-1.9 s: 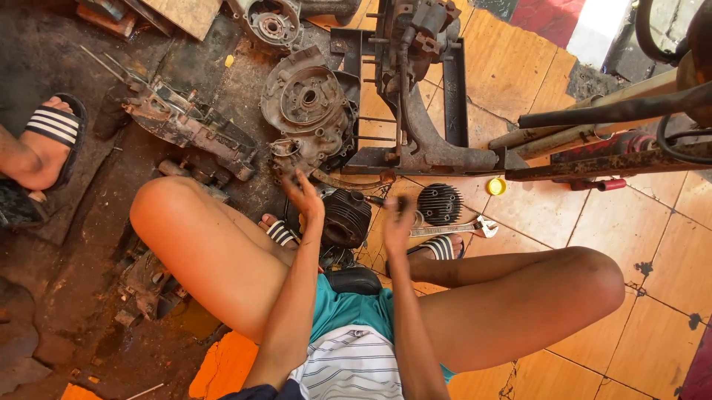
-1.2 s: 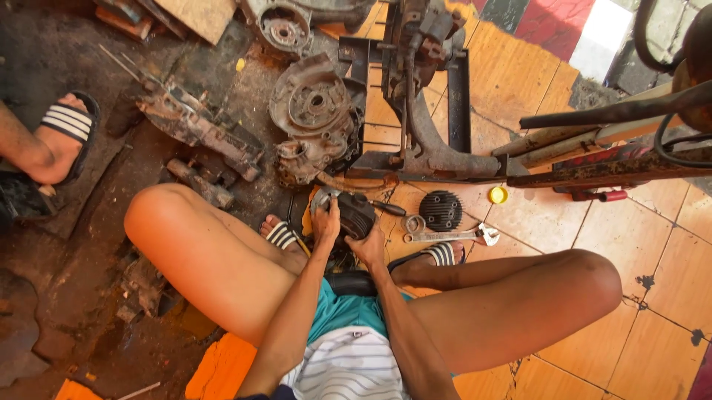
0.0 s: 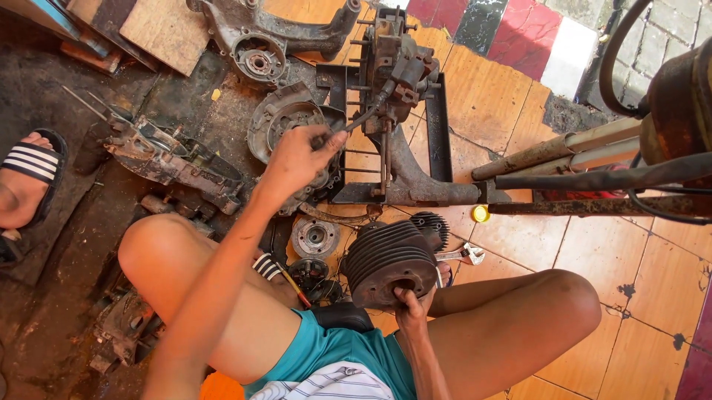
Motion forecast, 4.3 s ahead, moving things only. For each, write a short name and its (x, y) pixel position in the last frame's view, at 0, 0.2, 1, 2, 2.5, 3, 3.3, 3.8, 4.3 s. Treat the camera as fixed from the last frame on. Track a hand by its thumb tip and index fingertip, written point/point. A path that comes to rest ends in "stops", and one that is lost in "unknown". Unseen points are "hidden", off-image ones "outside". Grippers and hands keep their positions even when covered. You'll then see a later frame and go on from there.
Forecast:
black finned cylinder block: (389, 263) (399, 242) (369, 214) (376, 212) (375, 213) (376, 225) (369, 221) (364, 234) (372, 228)
black spark plug cable: (360, 119) (359, 131) (373, 140) stops
left hand: (348, 137)/(333, 135) (350, 164)/(341, 181) (333, 176)/(337, 173) (349, 196)/(352, 204) (347, 198)/(354, 208) (332, 215)/(346, 224) (335, 214)/(338, 189) (366, 264)/(369, 209) (364, 260)/(366, 201)
right hand: (399, 291)/(410, 274) (401, 272)/(417, 260) (373, 237)/(399, 201) (378, 219)/(403, 183) (375, 230)/(431, 191) (380, 239)/(417, 202) (385, 252)/(394, 209) (379, 274)/(378, 215) (367, 265)/(412, 203)

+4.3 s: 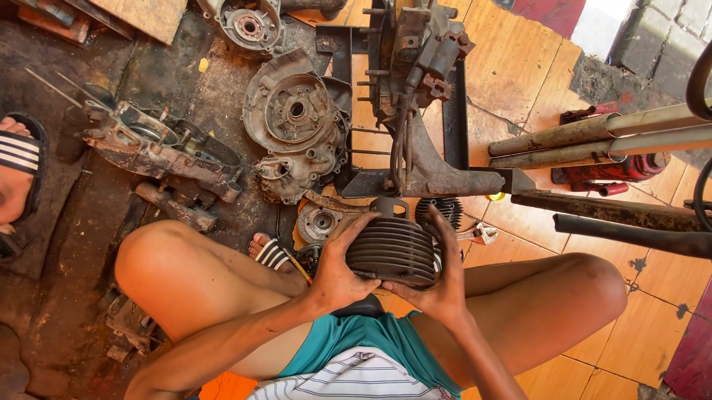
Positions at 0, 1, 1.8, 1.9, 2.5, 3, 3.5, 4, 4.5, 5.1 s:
black finned cylinder block: (390, 247) (423, 254) (379, 226) (381, 224) (384, 252) (386, 211) (385, 212) (381, 206) (386, 191) (387, 181)
left hand: (379, 274)/(382, 211) (394, 205)/(355, 154) (368, 175)/(377, 182) (362, 178)/(366, 190) (354, 224)/(352, 223) (362, 186)/(358, 189) (357, 189)/(358, 193) (355, 188)/(360, 191) (349, 141)/(346, 146) (396, 151)/(378, 117)
right hand: (383, 280)/(435, 215) (429, 280)/(457, 231) (377, 257)/(419, 216) (384, 258)/(418, 216) (413, 279)/(418, 231) (409, 230)/(418, 193) (396, 248)/(415, 191) (397, 240)/(408, 181) (407, 188)/(428, 179) (377, 186)/(428, 159)

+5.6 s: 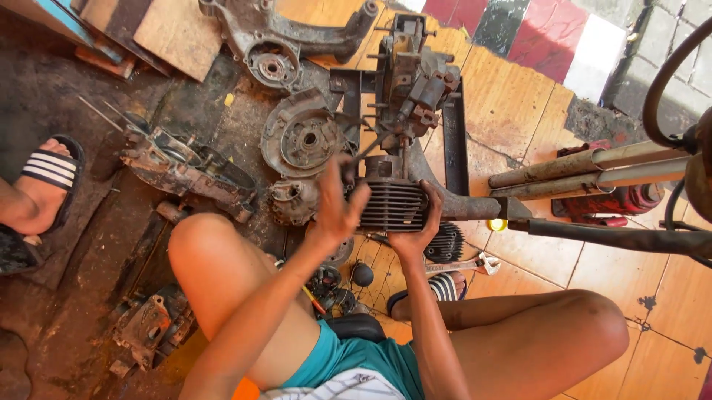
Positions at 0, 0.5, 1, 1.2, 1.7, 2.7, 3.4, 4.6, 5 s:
black finned cylinder block: (389, 201) (386, 202) (384, 201) (388, 199) (391, 182) (391, 173) (389, 168) (392, 179) (391, 180)
left hand: (369, 186)/(362, 164) (336, 167)/(345, 159) (354, 195)/(349, 172) (357, 187)/(354, 172) (357, 165)/(358, 157) (413, 194)/(371, 145) (397, 198)/(378, 133) (397, 209)/(368, 145) (399, 206)/(351, 145)
right hand: (383, 206)/(424, 184) (394, 248)/(424, 176) (431, 211)/(420, 179) (426, 199)/(422, 178) (427, 176)/(422, 157) (441, 72)/(418, 66) (443, 174)/(447, 193) (441, 203)/(447, 214) (441, 205)/(448, 211)

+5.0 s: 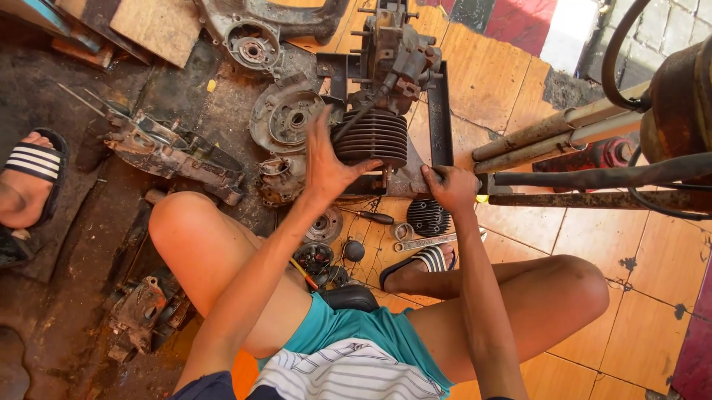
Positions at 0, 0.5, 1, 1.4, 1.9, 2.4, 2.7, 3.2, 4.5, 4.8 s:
left hand: (381, 164)/(330, 106) (394, 200)/(369, 183) (394, 201)/(373, 188) (398, 197)/(376, 185) (373, 188)/(366, 182) (381, 185)/(371, 179) (377, 185)/(371, 179) (378, 189)/(373, 181) (369, 191)/(370, 182) (374, 188)/(369, 184)
right hand: (423, 168)/(431, 175) (424, 169)/(431, 175) (420, 168)/(430, 175) (422, 164)/(430, 170) (433, 167)/(434, 170) (431, 169)/(431, 169) (430, 168)/(431, 169) (355, 175)/(396, 114) (379, 161)/(390, 114) (378, 162)/(391, 113)

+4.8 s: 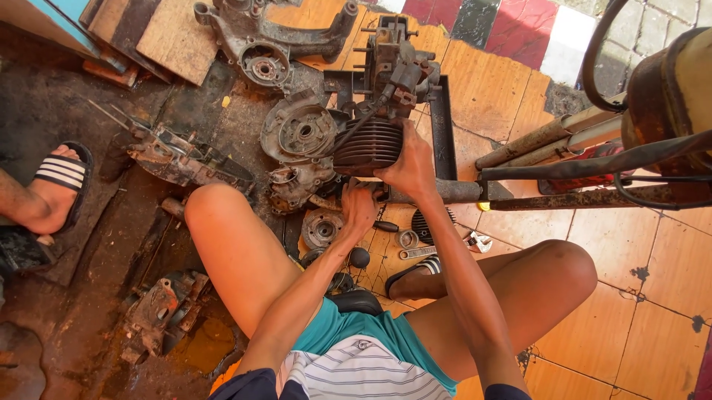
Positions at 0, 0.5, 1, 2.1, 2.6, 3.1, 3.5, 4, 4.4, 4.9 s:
silver adjustable wrench: (427, 251) (427, 251) (427, 251) (427, 251) (427, 251) (427, 251) (450, 248) (455, 256) (431, 274) (357, 256)
left hand: (377, 195)/(373, 191) (376, 197)/(376, 195) (375, 195)/(372, 189) (375, 194)/(372, 189) (365, 188)/(328, 167) (371, 192)/(333, 164) (371, 188)/(331, 162) (371, 180)/(328, 162) (367, 184)/(329, 162) (360, 204)/(342, 210)
right hand: (379, 168)/(390, 122) (378, 165)/(394, 122) (376, 166)/(392, 122) (377, 171)/(390, 122) (468, 230)/(473, 225) (418, 247)/(429, 251) (425, 243)/(433, 242) (450, 250)/(462, 270) (412, 284)/(417, 292) (348, 275)/(355, 274)

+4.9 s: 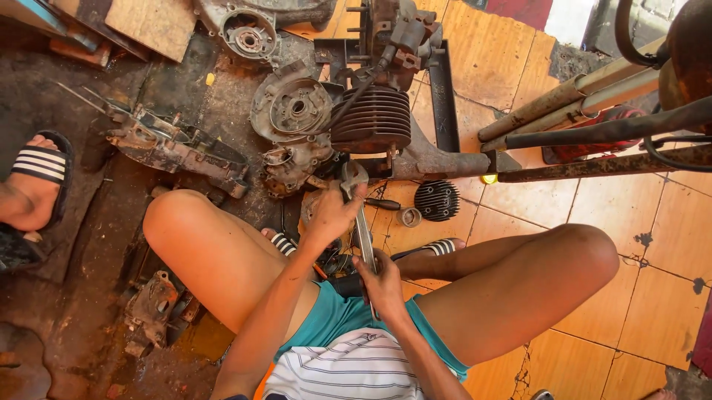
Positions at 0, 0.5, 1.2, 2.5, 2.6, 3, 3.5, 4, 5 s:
silver adjustable wrench: (364, 236) (377, 227) (368, 217) (372, 214) (365, 222) (373, 218) stops
left hand: (364, 180)/(344, 189) (372, 195)/(371, 213) (363, 142)/(338, 125) (359, 128)/(339, 102) (366, 125)/(346, 87) (386, 132)/(352, 78) (386, 134)/(353, 84) (389, 131)/(359, 82) (391, 129)/(360, 80)
right hand: (356, 256)/(362, 254) (362, 232)/(365, 232) (364, 216)/(356, 224) (370, 213)/(362, 224) (358, 218)/(351, 231) (369, 214)/(364, 224) (372, 211)/(364, 222) (364, 216)/(355, 228) (366, 215)/(359, 229)

